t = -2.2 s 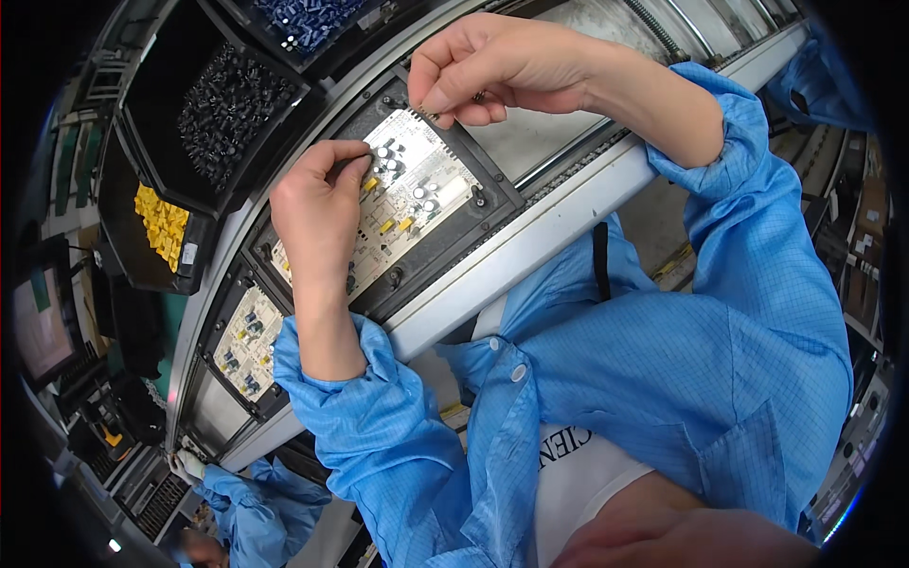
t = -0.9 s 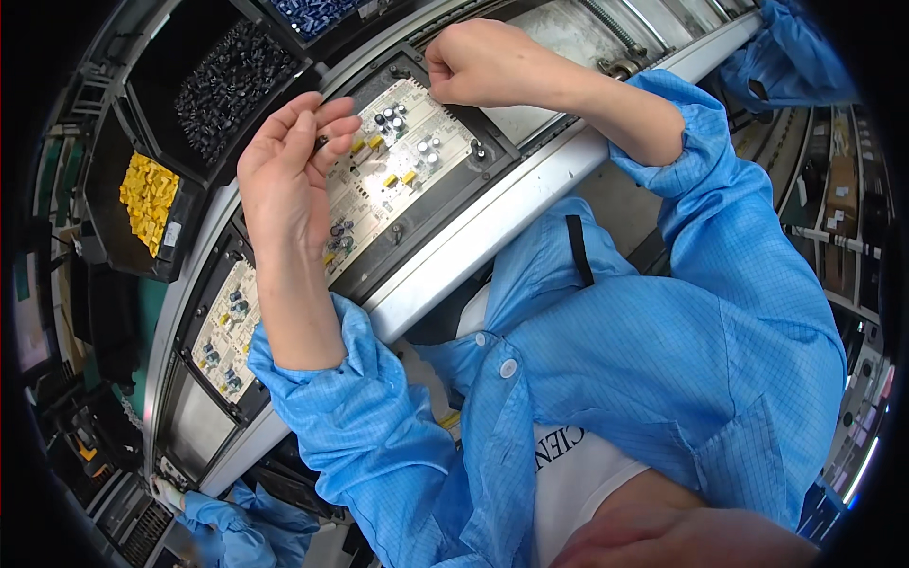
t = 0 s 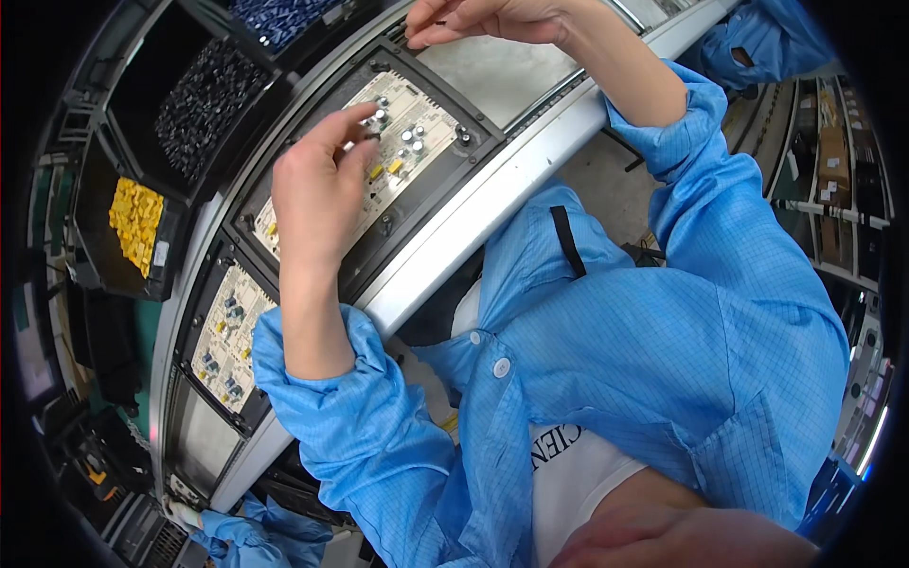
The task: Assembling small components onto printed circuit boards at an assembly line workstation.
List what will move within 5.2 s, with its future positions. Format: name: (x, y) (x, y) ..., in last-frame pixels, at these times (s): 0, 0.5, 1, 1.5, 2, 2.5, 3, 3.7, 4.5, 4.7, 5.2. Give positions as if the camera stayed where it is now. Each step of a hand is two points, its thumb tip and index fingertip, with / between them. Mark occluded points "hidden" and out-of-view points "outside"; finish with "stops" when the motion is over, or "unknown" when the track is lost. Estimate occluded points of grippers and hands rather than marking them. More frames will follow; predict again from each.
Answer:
small black capacitor: (372, 135) (390, 149) (388, 146) (386, 144) (409, 126) (409, 126) (409, 126) (409, 126) (409, 126) (409, 126) hidden
small black capacitor: hidden hidden hidden hidden hidden (281, 125) (294, 147) (304, 166) (304, 174) stops
small silver metal component: hidden hidden hidden hidden hidden hidden hidden hidden hidden (393, 28) (379, 135)
left hand: (375, 139)/(384, 120) (371, 159)/(376, 148) (362, 161)/(364, 150) (363, 157)/(368, 138) (311, 135)/(319, 109) (273, 120)/(278, 117) (288, 146)/(285, 143) (297, 170)/(292, 163) (254, 164)/(252, 155) (191, 184)/(193, 165) (199, 165)/(199, 152)
right hand: (449, 31)/(421, 27) (430, 27)/(410, 31) (409, 40)/(393, 48) (384, 60)/(375, 63) (452, 94)/(462, 92) (464, 90)/(466, 83) outside outside outside (390, 14)/(384, 26) (382, 128)/(375, 129)

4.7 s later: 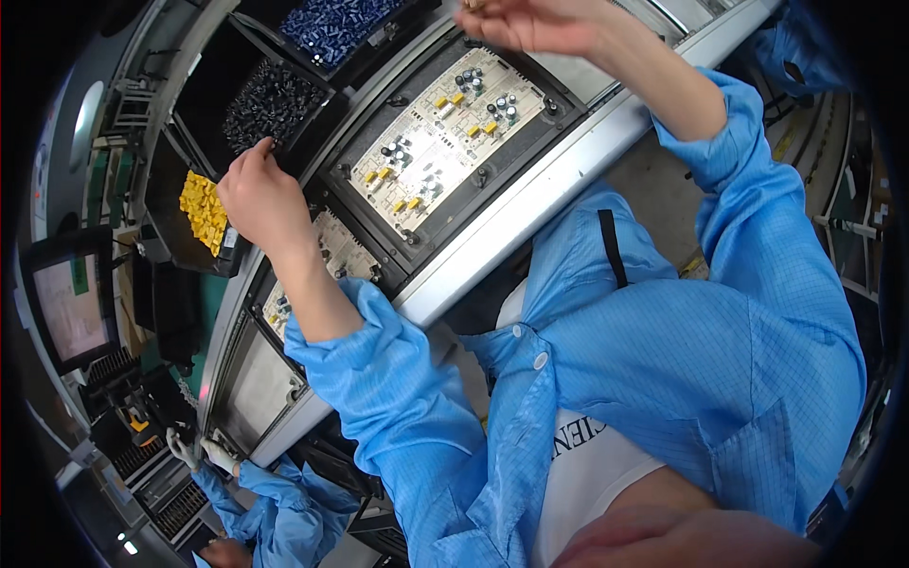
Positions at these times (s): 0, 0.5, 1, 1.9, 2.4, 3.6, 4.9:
small black capacitor: hidden hidden hidden (336, 149) (357, 152) (424, 156) (444, 150)
small silver metal component: (473, 6) (466, 111) hidden hidden hidden hidden hidden
left hand: (263, 156)/(264, 138) (270, 137)/(269, 125) (267, 123)/(264, 113) (329, 162)/(325, 148) (348, 164)/(343, 153) (416, 165)/(422, 141) (256, 218)/(255, 206)
right hand: outside/(464, 4) (469, 105)/(461, 105) (448, 116)/(448, 109) (453, 107)/(465, 94) (454, 101)/(471, 89) (498, 140)/(475, 126) (508, 128)/(514, 120)

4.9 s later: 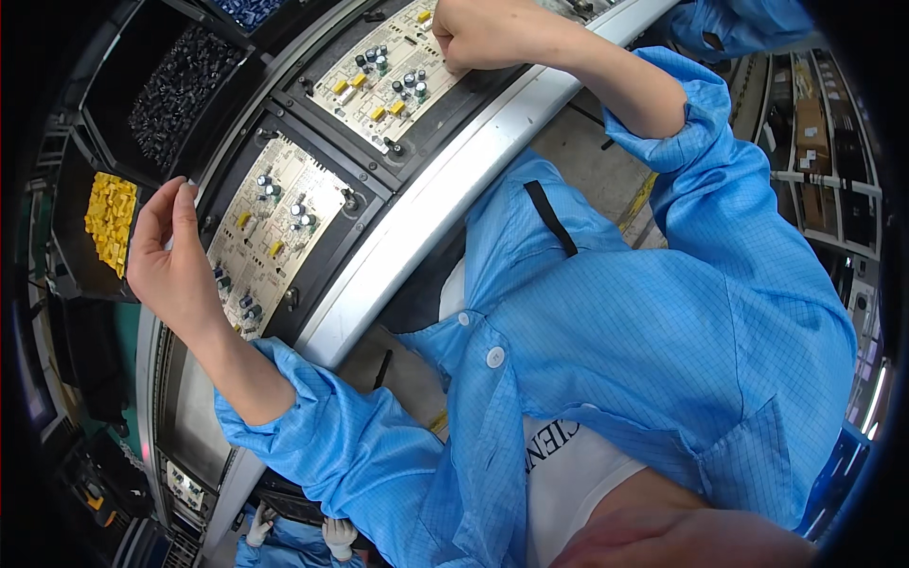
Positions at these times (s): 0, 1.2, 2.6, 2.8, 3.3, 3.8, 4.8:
yellow box capacitor: hidden hidden (226, 192) (244, 199) (267, 201) stops
small blue capacitor: hidden hidden hidden hidden (274, 83) (272, 97) (296, 151)
left hand: (181, 188)/(179, 179) (116, 217)/(109, 200) (211, 192)/(218, 181) (235, 200)/(237, 188) (254, 205)/(251, 198) (259, 203)/(253, 202) (176, 205)/(191, 185)
right hand: (467, 47)/(468, 46) outside outside (265, 21)/(262, 33) (280, 66)/(273, 80) (279, 83)/(270, 95) (303, 149)/(304, 142)

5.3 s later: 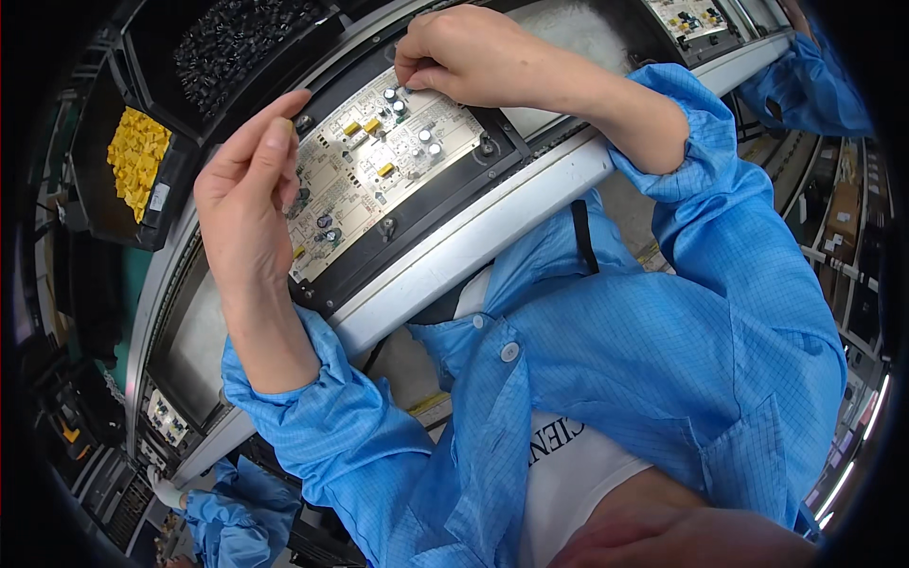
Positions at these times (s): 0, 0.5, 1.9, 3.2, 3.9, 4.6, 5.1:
yellow box capacitor: (305, 147) (348, 128) (396, 165) (405, 150) stops
yellow box capacitor: hidden hidden hidden hidden (235, 185) (294, 182) (305, 184)
small blue capacitor: hidden hidden (350, 54) (410, 119) (428, 133) hidden hidden
left hand: (282, 115)/(297, 96) (344, 130)/(340, 107) (375, 171)/(371, 162) (217, 175)/(233, 165) (230, 182)/(232, 160) (284, 187)/(279, 178) (290, 189)/(290, 181)
right hand: (420, 78)/(422, 75) (424, 78)/(430, 74) (353, 48)/(343, 57) (415, 113)/(424, 119) (446, 125)/(453, 118) (401, 46)/(377, 54) (392, 57)/(375, 70)

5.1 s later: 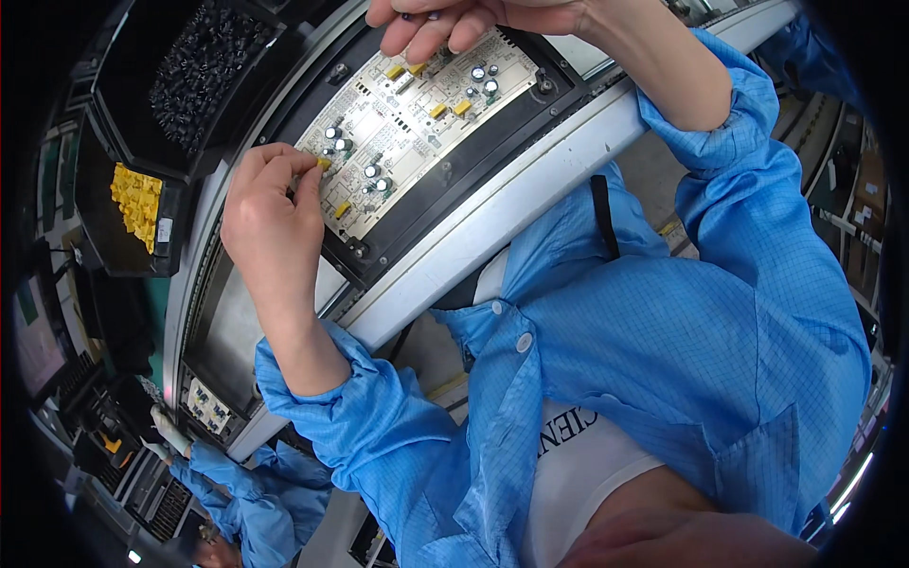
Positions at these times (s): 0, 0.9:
small blue capacitor: (406, 17) (383, 29)
left hand: (309, 171)/(308, 162) (149, 183)/(144, 172)
right hand: (407, 2)/(389, 22) (400, 23)/(381, 25)

